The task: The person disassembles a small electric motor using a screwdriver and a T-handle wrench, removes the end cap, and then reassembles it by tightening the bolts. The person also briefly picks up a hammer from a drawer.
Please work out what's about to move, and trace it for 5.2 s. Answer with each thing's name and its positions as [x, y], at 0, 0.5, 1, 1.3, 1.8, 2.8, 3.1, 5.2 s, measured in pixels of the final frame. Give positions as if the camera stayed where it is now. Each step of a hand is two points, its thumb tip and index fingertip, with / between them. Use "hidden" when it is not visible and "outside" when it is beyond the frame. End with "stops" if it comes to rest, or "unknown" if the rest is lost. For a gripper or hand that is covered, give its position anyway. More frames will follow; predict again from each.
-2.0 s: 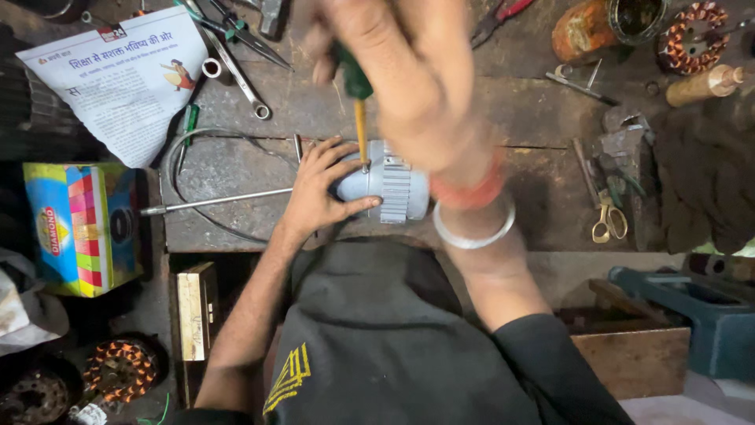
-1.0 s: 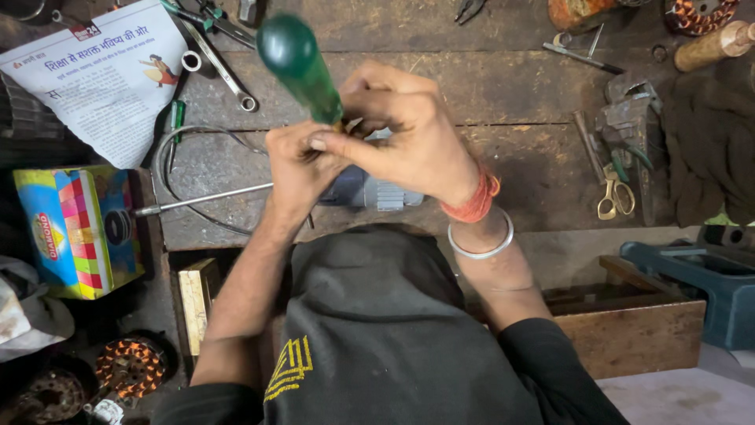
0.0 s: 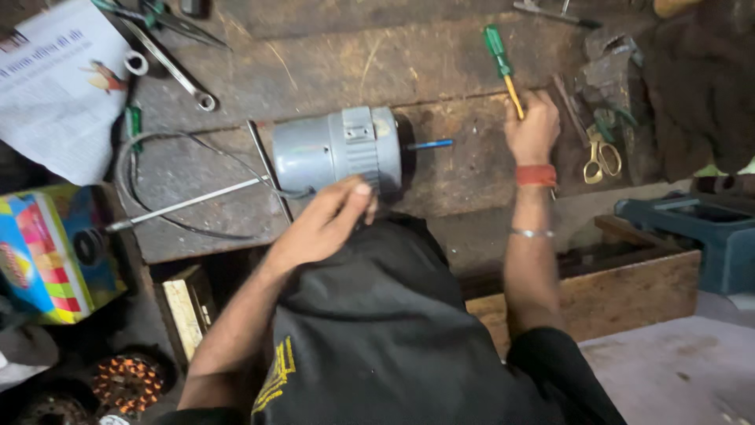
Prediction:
long yellow screwdriver with green handle: [510, 85] [515, 100] [515, 100] [515, 100] [515, 100] [551, 68] [556, 54] hidden
grey ribbed electric motor body: [368, 151] [368, 151] [366, 152] [366, 153] [383, 141] [383, 159] [385, 160] [389, 171]
grey cup-shaped motor end cap: [307, 153] [307, 153] [304, 157] [304, 155] [321, 135] [344, 107] [351, 114] [363, 116]
left hand: [366, 190]/[368, 211] [467, 195]/[450, 178] [315, 158]/[288, 126] [316, 183]/[307, 138] [335, 182]/[302, 116] [393, 147]/[362, 117] [397, 134]/[369, 90] [400, 159]/[383, 120]
right hand: [509, 97]/[520, 91] [470, 161]/[453, 165] [477, 129]/[482, 129] [387, 158]/[415, 143] [392, 186]/[416, 138] [540, 64]/[559, 44] [731, 32]/outside unknown

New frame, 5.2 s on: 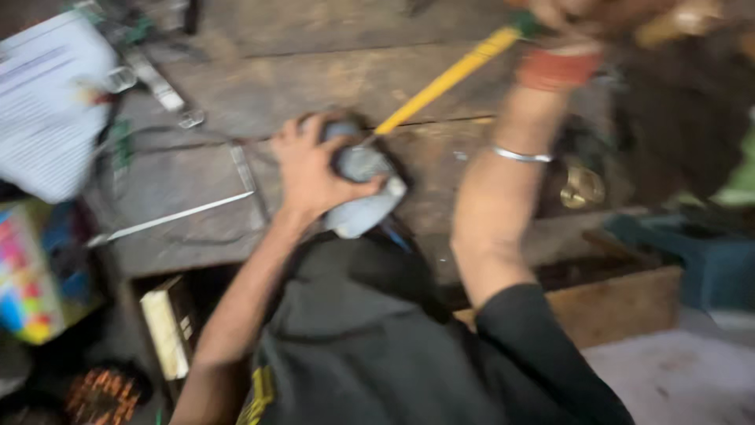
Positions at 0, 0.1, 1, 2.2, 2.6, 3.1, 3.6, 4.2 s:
long yellow screwdriver with green handle: hidden [488, 37] [466, 39] [579, 72] [512, 98] stops
grey ribbed electric motor body: [366, 198] [372, 194] [364, 195] [377, 200] [377, 200] [369, 195] [352, 192] [364, 186]
grey cup-shaped motor end cap: [342, 144] [344, 145] [306, 142] [335, 155] [335, 155] [336, 147] [317, 139] [241, 117]
small silver screw: hidden hidden [365, 136] hidden [439, 167] [478, 148] [485, 143] [485, 143]
left hand: [380, 183]/[364, 144] [379, 178]/[359, 142] [383, 148]/[374, 108] [370, 128]/[356, 110] [453, 178]/[448, 163] [337, 170]/[303, 102] [323, 156]/[301, 126] [239, 126]/[229, 119]

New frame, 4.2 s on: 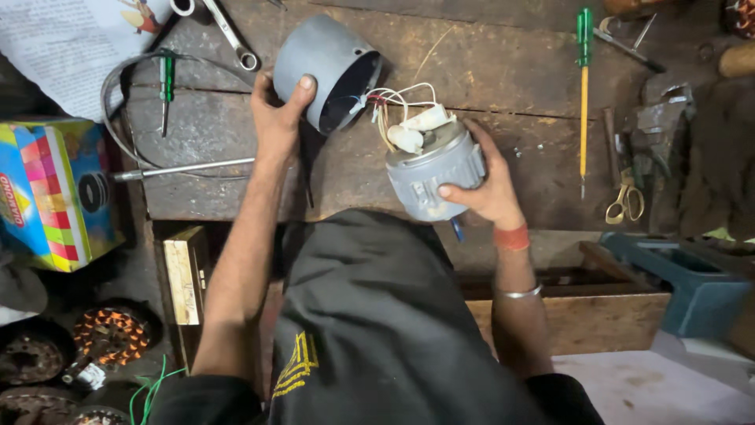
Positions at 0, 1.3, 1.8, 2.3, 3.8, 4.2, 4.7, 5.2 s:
grey ribbed electric motor body: [434, 171] [436, 172] [420, 175] [422, 185] stops
grey cup-shaped motor end cap: [327, 73] [318, 85] [310, 87] [304, 79] [369, 99] [354, 79] [352, 70] [327, 74]
dark grey power cable: [108, 83] [108, 83] [108, 83] [108, 83] [140, 103] [140, 106] [140, 112] [147, 109]
left hand: [308, 82]/[293, 71] [300, 84]/[267, 51] [296, 114]/[269, 67] [310, 119]/[275, 66] [341, 127]/[319, 44] [331, 102]/[311, 46] [339, 109]/[308, 51] [317, 100]/[279, 60]
right hand: [439, 191]/[464, 121] [447, 190]/[466, 125] [435, 186]/[434, 115] [325, 125]/[328, 117] [356, 104]/[347, 90] [352, 101]/[354, 91] [359, 110]/[356, 93] [373, 105]/[382, 100]

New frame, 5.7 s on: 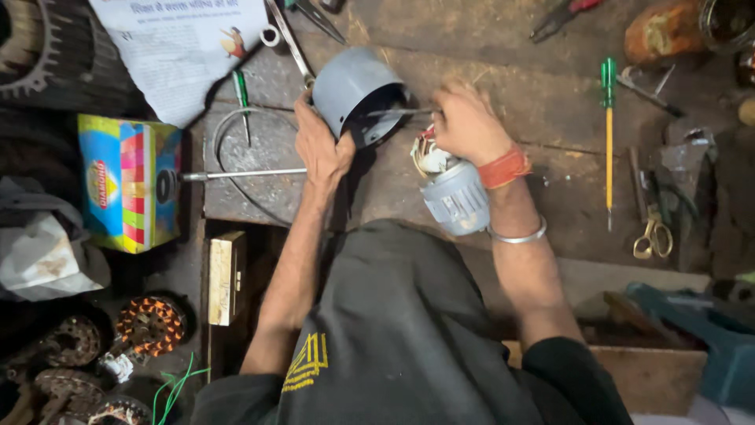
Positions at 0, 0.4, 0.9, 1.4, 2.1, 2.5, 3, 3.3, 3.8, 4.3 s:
grey cup-shaped motor end cap: [360, 96] [361, 82] [366, 103] [386, 81] [375, 106] [326, 102] [298, 124] [261, 128] [237, 98] [239, 120]
steel T-handle wrench: [260, 172] [260, 172] [260, 172] [260, 172] [260, 172] [260, 172] [260, 172] [260, 172] [290, 216] [339, 104]
dark grey power cable: [217, 136] [225, 141] [312, 142] [325, 102] [349, 104] [348, 100] [338, 111] [326, 100] [300, 78] [305, 97]
left hand: [340, 124]/[308, 88] [349, 125]/[309, 85] [329, 154]/[328, 140] [320, 111]/[317, 93] [354, 116]/[340, 63] [299, 116]/[273, 67] [273, 143]/[230, 107] [243, 154]/[202, 123] [220, 134]/[158, 91] [229, 159]/[161, 114]
right hand: [430, 114]/[429, 96] [365, 139]/[359, 123] [361, 163]/[362, 128] [358, 144]/[384, 113] [370, 113]/[367, 104] [381, 98]/[381, 89] [394, 90]/[397, 82] [396, 66]/[398, 51] [323, 199]/[316, 192] [323, 129]/[316, 117]

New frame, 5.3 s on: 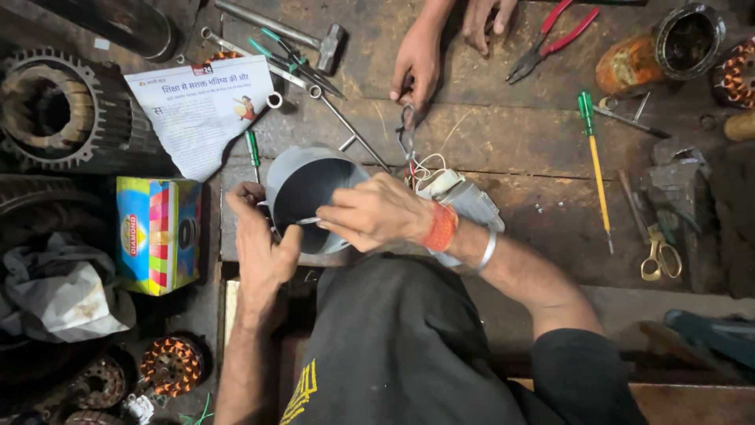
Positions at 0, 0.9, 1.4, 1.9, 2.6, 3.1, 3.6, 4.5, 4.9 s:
grey ribbed electric motor body: [466, 210] [466, 210] [457, 223] [450, 252] [459, 237] [462, 236] [461, 243] [458, 242] [460, 236]
grey cup-shaped motor end cap: [316, 198] [265, 174] [260, 187] stops
dark grey power cable: [309, 221] [495, 182] stops
left hand: [287, 226]/[253, 191] [261, 203]/[240, 201] [325, 194]/[300, 181] [414, 176]/[429, 183] [409, 207]/[432, 198] [434, 251]/[446, 220] [419, 227]/[444, 220] [447, 270]/[442, 215] [469, 288]/[462, 230]
right hand: [329, 231]/[327, 218] [492, 202]/[501, 183] [476, 241]/[496, 225] [439, 274]/[492, 240] [461, 271]/[476, 229] [459, 294]/[465, 231] [457, 276]/[456, 239] [457, 278]/[464, 252] [489, 314]/[526, 249]

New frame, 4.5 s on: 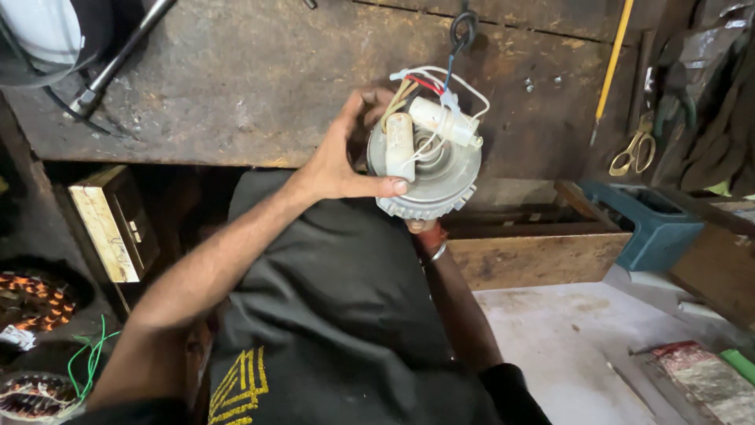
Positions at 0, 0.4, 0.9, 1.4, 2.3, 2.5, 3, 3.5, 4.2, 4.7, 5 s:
grey ribbed electric motor body: [425, 163] [438, 176] [438, 164] [435, 156] [439, 158] [435, 157] [436, 155] [429, 163] [428, 162] [430, 166] [434, 170]
left hand: [400, 188]/[397, 96] [427, 210]/[426, 125] [420, 199]/[404, 123] [415, 199]/[411, 115] [426, 202]/[422, 115] [425, 169]/[423, 120] [415, 143]/[418, 119] [434, 145]/[432, 75] [443, 133]/[446, 102] [442, 129]/[435, 93] [424, 146]/[425, 104]
right hand: [407, 178]/[418, 137] [445, 233]/[507, 154] [512, 180]/[552, 102] [453, 195]/[481, 126] [465, 201]/[496, 142] [465, 198]/[494, 140] [466, 190]/[492, 128] [461, 170]/[479, 131] [460, 162]/[468, 135] [464, 162]/[474, 129] [417, 222]/[484, 125]

